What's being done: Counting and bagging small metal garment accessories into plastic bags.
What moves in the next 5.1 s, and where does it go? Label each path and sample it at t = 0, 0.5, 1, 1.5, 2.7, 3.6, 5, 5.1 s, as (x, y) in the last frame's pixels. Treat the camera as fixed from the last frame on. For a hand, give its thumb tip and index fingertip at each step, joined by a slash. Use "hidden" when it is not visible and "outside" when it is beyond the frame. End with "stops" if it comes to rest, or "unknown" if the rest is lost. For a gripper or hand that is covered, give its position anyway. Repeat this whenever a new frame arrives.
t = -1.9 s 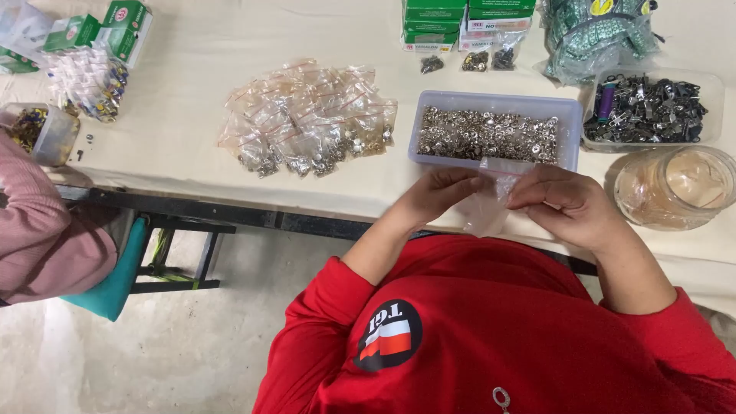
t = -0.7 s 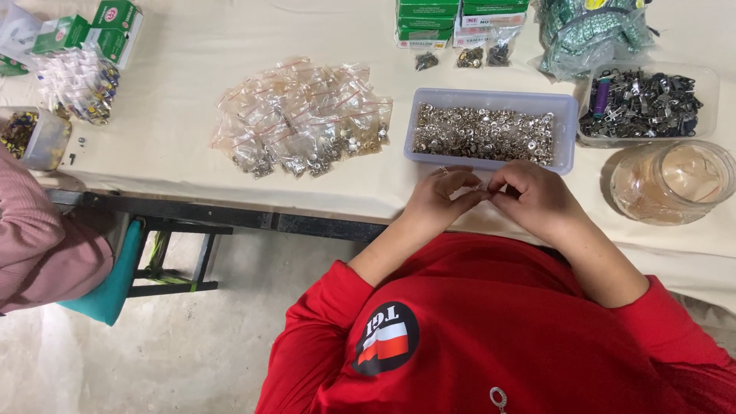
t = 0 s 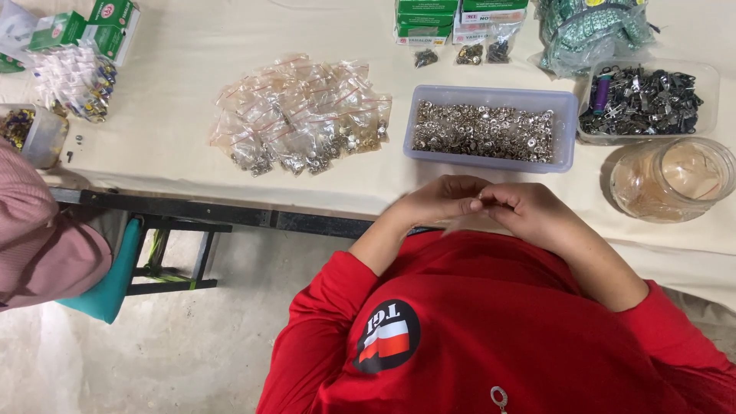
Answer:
small clear zip bag: (468, 216) (469, 214) (432, 166) (415, 138) (469, 122) (471, 126) stops
left hand: (485, 202)/(500, 193) (476, 225)/(489, 206) (440, 160)/(450, 144) (412, 134)/(418, 114) (480, 133)/(474, 101) (487, 136)/(478, 107) stops
right hand: (489, 207)/(474, 197) (479, 220)/(464, 221) (481, 125)/(469, 123) (415, 147)/(424, 151) (504, 153)/(502, 144) (512, 122)/(514, 111) (494, 119)/(488, 109) (499, 113)/(495, 101)

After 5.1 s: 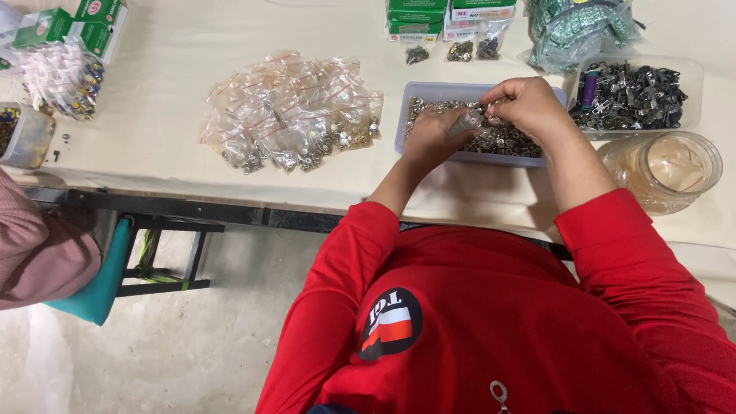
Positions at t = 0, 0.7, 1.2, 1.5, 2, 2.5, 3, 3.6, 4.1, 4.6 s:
right hand: (490, 110)/(486, 98) (483, 114)/(475, 105) (484, 113)/(474, 108) (491, 107)/(478, 101) (503, 143)/(509, 125) (497, 128)/(492, 124) (483, 120)/(478, 108) (497, 145)/(488, 118) (506, 124)/(501, 115) (484, 117)/(478, 111)

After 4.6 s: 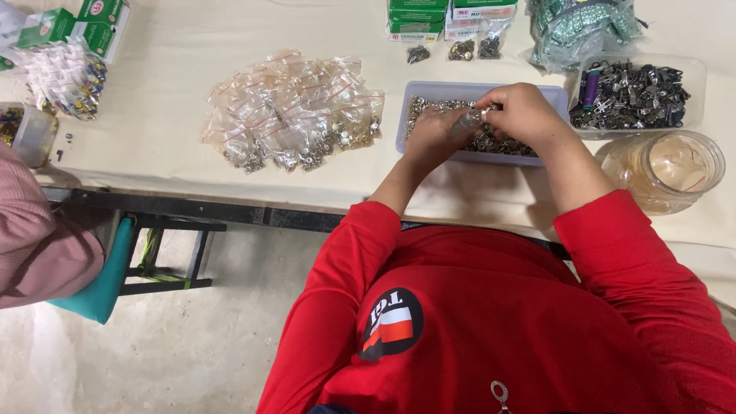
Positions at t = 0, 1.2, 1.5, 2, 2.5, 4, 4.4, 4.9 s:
right hand: (486, 116)/(479, 110) (490, 115)/(481, 106) (485, 114)/(477, 109) (506, 124)/(499, 120) (501, 147)/(503, 143) (486, 111)/(480, 104) (487, 107)/(479, 102) (486, 144)/(477, 136)

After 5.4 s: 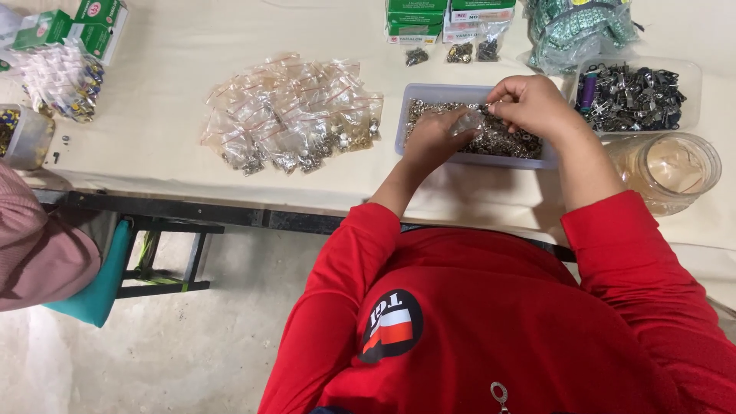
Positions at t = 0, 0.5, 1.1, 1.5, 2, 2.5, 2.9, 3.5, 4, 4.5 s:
left hand: (478, 133)/(472, 110) (478, 132)/(471, 110) (477, 131)/(470, 108) (478, 131)/(471, 108) (478, 133)/(471, 110) (476, 133)/(473, 111) (478, 135)/(471, 112) (476, 133)/(469, 110) (476, 134)/(471, 111) (469, 132)/(474, 126)
right hand: (495, 111)/(491, 103) (485, 113)/(475, 110) (489, 149)/(481, 137) (506, 150)/(497, 141) (501, 121)/(496, 117) (486, 107)/(482, 105) (507, 114)/(503, 116) (510, 133)/(500, 133) (490, 109)/(482, 109) (491, 132)/(474, 127)

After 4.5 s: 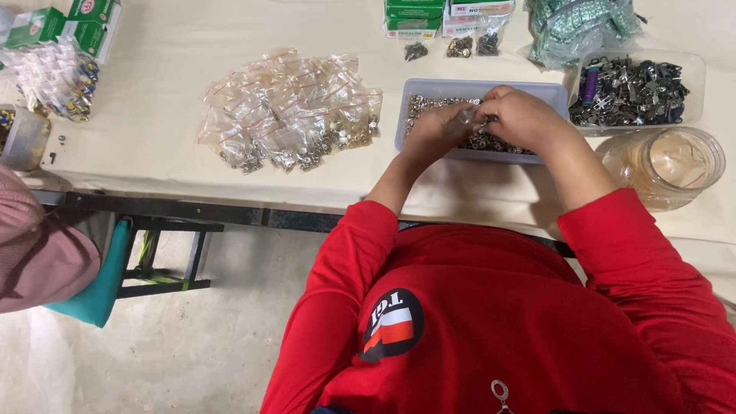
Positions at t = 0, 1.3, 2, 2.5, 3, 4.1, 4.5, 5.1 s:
small clear zip bag: (463, 121) (366, 156) (306, 139) stops
small clear zip bag: hidden hidden hidden hidden (666, 165) (450, 211) (462, 190) (476, 213)
left hand: (472, 128)/(476, 122) (375, 157)/(377, 154) (324, 157)/(280, 142) (388, 169)/(347, 135) (427, 189)/(408, 144) (441, 178)/(463, 172) (472, 197)/(472, 181) (474, 203)/(479, 198)
right hand: (493, 128)/(476, 123) (460, 171)/(457, 154) (665, 156)/(651, 149) (637, 180)/(631, 162) (676, 158)/(665, 151) (469, 222)/(457, 224) (478, 200)/(469, 194) (484, 202)/(482, 199)

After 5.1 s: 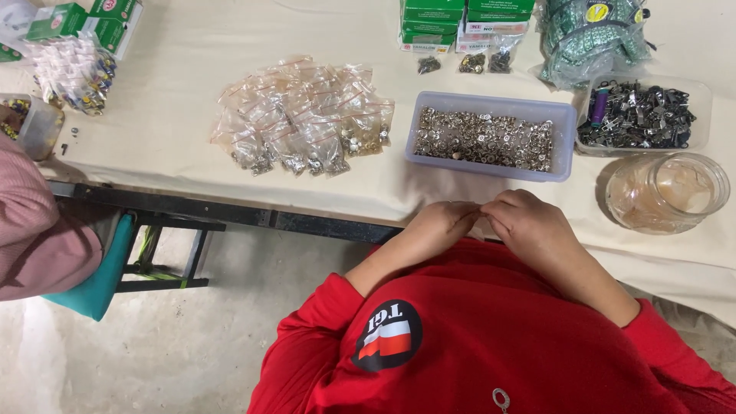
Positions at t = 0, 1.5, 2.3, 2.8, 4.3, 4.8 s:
small clear zip bag: (482, 224) (483, 214) (483, 219) (473, 175) (465, 131) (480, 123)
left hand: (480, 214)/(485, 209) (489, 213)/(509, 204) (487, 237)/(507, 209) (474, 189)/(488, 163) (480, 142)/(477, 114) (494, 133)/(489, 107)
right hand: (490, 213)/(488, 211) (495, 211)/(490, 203) (486, 216)/(472, 214) (513, 155)/(497, 151) (484, 161)/(491, 147) (484, 162)/(486, 153)

